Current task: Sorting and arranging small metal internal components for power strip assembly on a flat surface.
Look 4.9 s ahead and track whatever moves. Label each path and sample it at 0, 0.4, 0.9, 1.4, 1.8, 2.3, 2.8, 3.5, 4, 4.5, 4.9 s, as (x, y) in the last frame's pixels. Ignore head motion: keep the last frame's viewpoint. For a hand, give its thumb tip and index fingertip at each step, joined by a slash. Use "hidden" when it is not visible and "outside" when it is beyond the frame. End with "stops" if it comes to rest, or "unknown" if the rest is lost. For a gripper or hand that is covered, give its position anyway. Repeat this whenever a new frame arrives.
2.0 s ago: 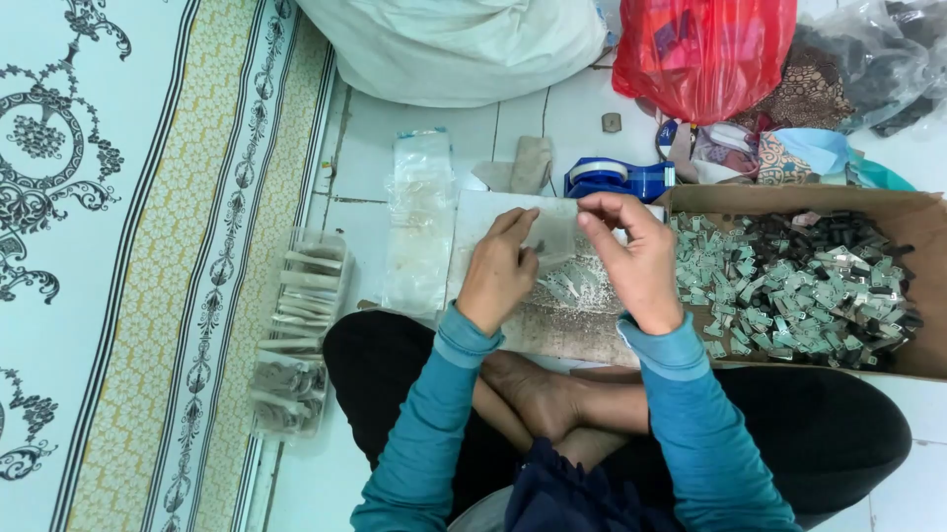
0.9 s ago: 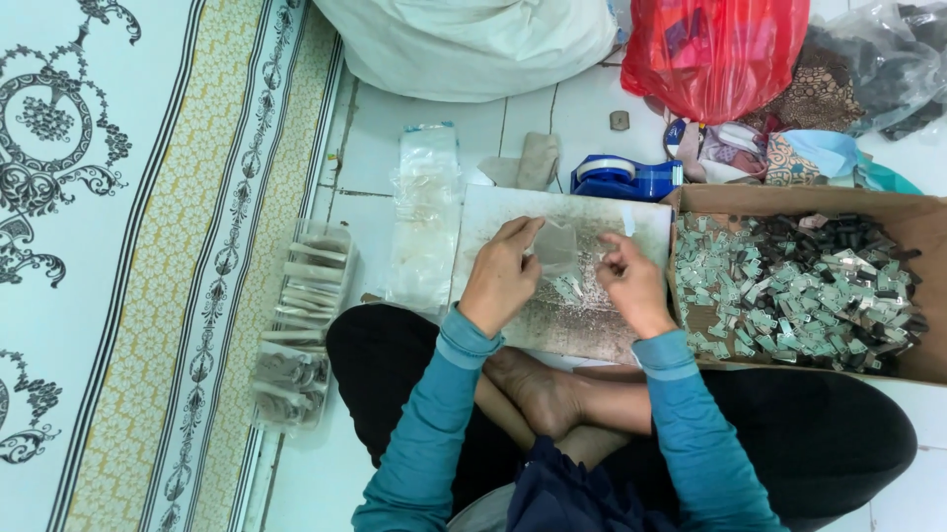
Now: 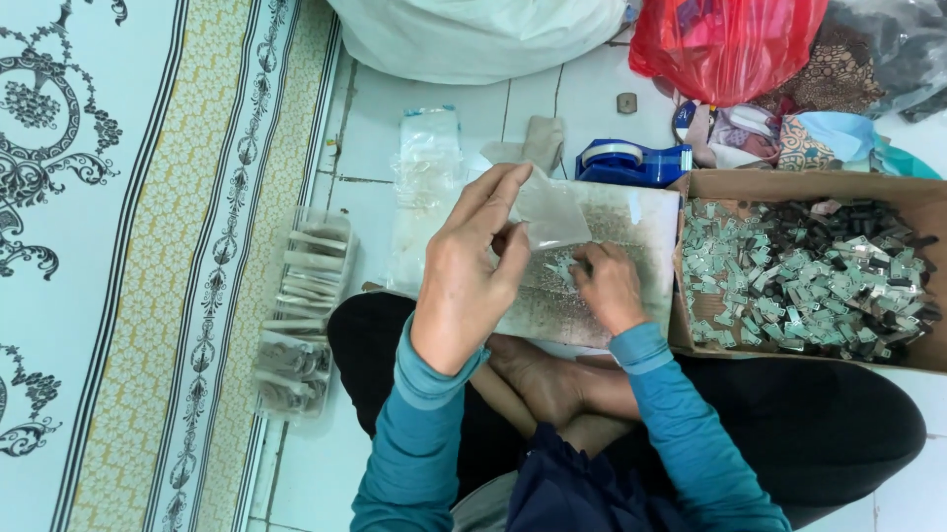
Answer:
small clear plastic bag: (545, 214) (555, 236) (556, 239) (565, 239) (556, 229) (558, 221) (569, 230) (551, 218) stops
left hand: (513, 231)/(524, 168) (534, 238)/(538, 198) (534, 243)/(539, 199) (542, 245)/(548, 201) (527, 241)/(531, 190) (531, 232)/(538, 183) (551, 238)/(556, 194) (534, 231)/(537, 187) stops
right hand: (573, 269)/(577, 257) (581, 268)/(582, 253) (593, 263)/(597, 253) (634, 238)/(629, 226) (612, 212)/(607, 198) (587, 260)/(588, 249) (588, 205)/(584, 190) (563, 282)/(568, 274) (568, 285)/(566, 268) (567, 269)/(570, 256) (569, 272)/(573, 265)

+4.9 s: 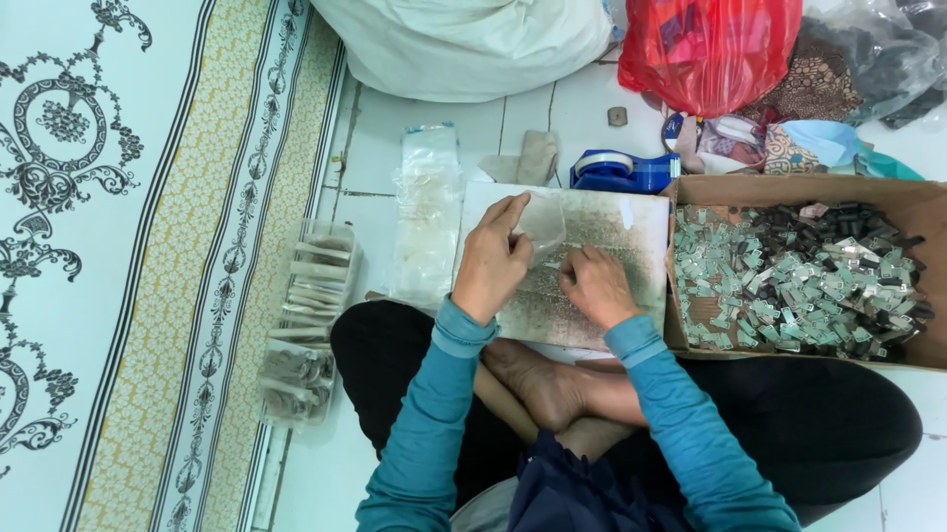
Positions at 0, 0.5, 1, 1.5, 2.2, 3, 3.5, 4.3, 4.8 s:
small clear plastic bag: (542, 222) (539, 222) (545, 219) (532, 210) (543, 209) (536, 197) (536, 203) (521, 167) (531, 172)
left hand: (521, 236)/(524, 193) (518, 236)/(520, 195) (523, 233)/(526, 194) (504, 229)/(508, 174) (521, 219)/(524, 175) (514, 198)/(513, 153) (515, 204)/(516, 166) (497, 152)/(495, 104) (403, 194)/(403, 167)
right hand: (564, 275)/(568, 269) (561, 280)/(565, 272) (572, 206)/(568, 180) (572, 262)/(580, 247) (591, 194)/(593, 175) (589, 259)/(591, 248) (596, 238)/(597, 222) (534, 178)/(537, 174) (537, 178)/(543, 171)

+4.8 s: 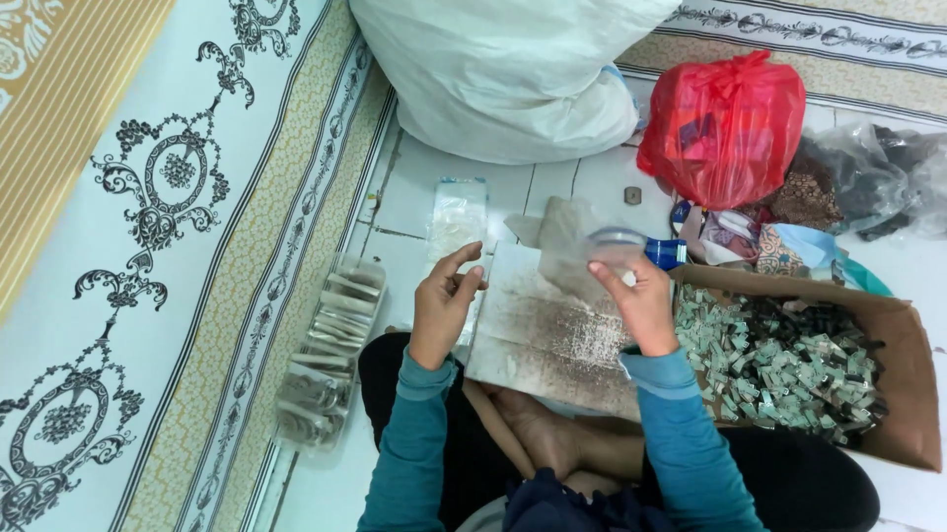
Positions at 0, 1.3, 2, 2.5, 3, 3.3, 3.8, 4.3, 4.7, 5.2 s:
small clear plastic bag: (583, 260) (570, 337) (564, 332) (564, 345) (575, 370) (574, 376) (579, 379) (574, 376) (570, 373) (573, 364)
left hand: (476, 269)/(477, 244) (548, 345)/(544, 331) (550, 366)/(554, 359) (568, 383)/(566, 377) (565, 397)/(563, 390) (557, 374)/(550, 371) (564, 378)/(574, 373) (564, 389)/(563, 378) (547, 369)/(557, 362) (560, 371)/(558, 365)
right hand: (587, 266)/(593, 261) (585, 358)/(586, 358) (577, 346)/(584, 337) (582, 382)/(576, 364) (599, 399)/(594, 388) (592, 381)/(597, 374) (589, 369)/(600, 364) (586, 386)/(587, 378) (591, 366)/(588, 362) (590, 371)/(590, 364)

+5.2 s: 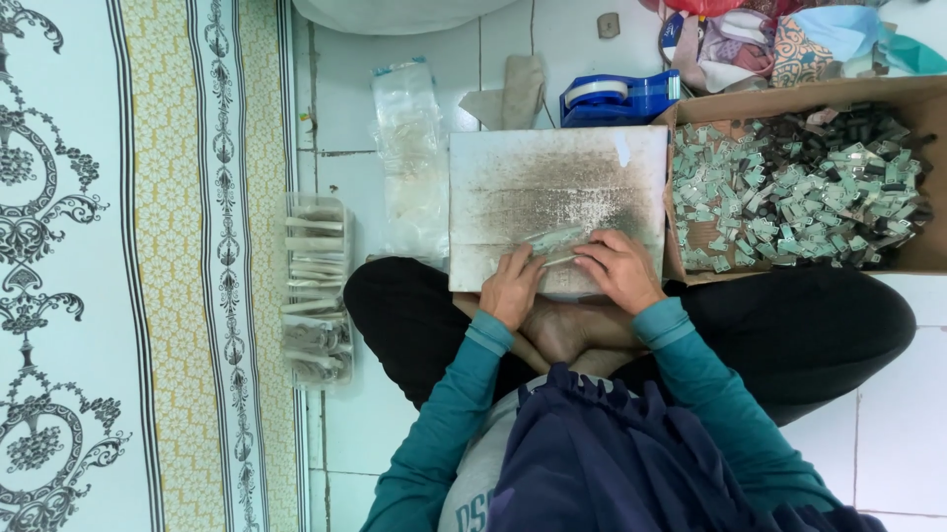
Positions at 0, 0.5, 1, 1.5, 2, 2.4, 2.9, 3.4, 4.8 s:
small clear plastic bag: (558, 256) (556, 242) (557, 237) (556, 235) (556, 236) (556, 236) (555, 236) (556, 236) (544, 239)
left hand: (544, 267)/(541, 260) (528, 255)/(551, 248) (529, 251)/(549, 247) (526, 248)/(546, 244) (529, 251)/(547, 245) (530, 250)/(547, 244) (530, 250)/(547, 245) (530, 252)/(546, 244) (541, 261)/(530, 257)
right hand: (577, 259)/(576, 250) (575, 238)/(579, 232) (606, 182)/(606, 176) (654, 82)/(656, 85) (660, 82)/(659, 78) (696, 71)/(706, 45) (697, 85)/(700, 67) (694, 58)/(718, 19) (560, 241)/(549, 209)

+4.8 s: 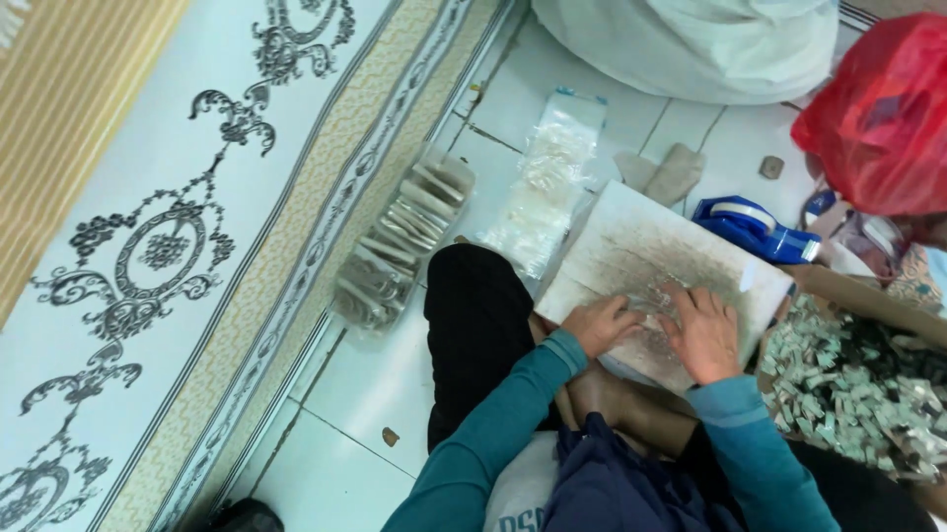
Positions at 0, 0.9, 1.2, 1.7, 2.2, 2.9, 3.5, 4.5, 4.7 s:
small clear plastic bag: (651, 310) (436, 223) (423, 198) (436, 182) hidden hidden hidden hidden hidden
beige wiping cloth: (663, 176) (663, 176) (663, 176) (663, 176) (661, 174) (658, 280) (648, 283) (700, 310) (716, 293)
left hand: (642, 328)/(631, 319) (419, 212)/(417, 202) (401, 190)/(394, 176) (431, 192)/(431, 168) (607, 255)/(626, 246) (658, 257)/(686, 266) (643, 253)/(662, 276) (716, 288)/(735, 289) (722, 307)/(738, 308)
right hand: (660, 319)/(667, 287) (456, 220)/(451, 206) (445, 212)/(438, 198) (622, 183)/(613, 173) (660, 179)/(672, 182) (687, 282)/(676, 241) (757, 354)/(663, 320) (724, 312)/(735, 277) (735, 284)/(705, 282)

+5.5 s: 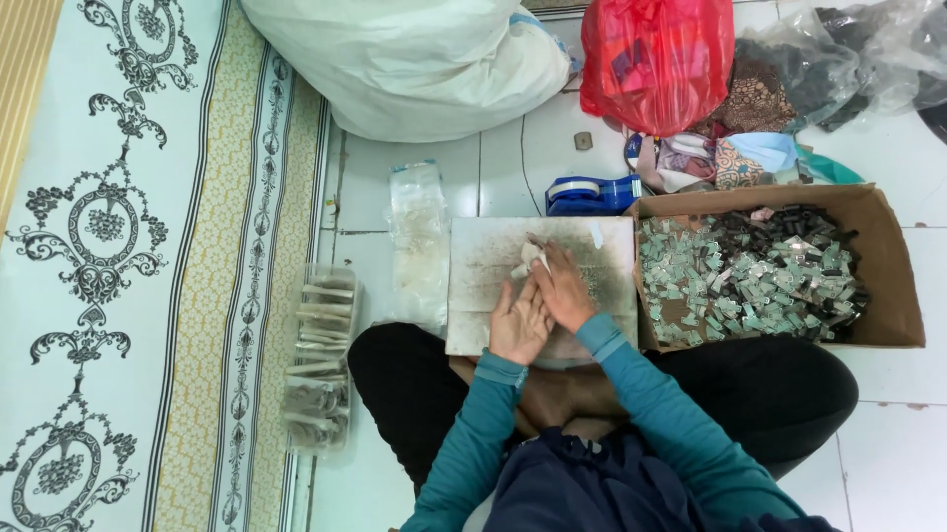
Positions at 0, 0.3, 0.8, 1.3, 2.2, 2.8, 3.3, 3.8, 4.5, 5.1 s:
beige wiping cloth: (530, 263) (524, 284) (546, 285) (512, 200) (499, 182) stops
left hand: (504, 276)/(542, 265) (522, 279)/(544, 272) (536, 274)/(557, 275) (479, 173)/(489, 175) (643, 282)/(659, 273) (649, 278)/(660, 280) (657, 271)/(665, 274) stops
right hand: (530, 263)/(535, 252) (522, 300)/(526, 280) (554, 324)/(549, 304) (608, 356)/(595, 344) (711, 278)/(700, 267) (676, 307)/(668, 320) (673, 290)/(661, 298) (661, 296)/(654, 302) (660, 318)/(662, 333) (673, 307)/(674, 315)

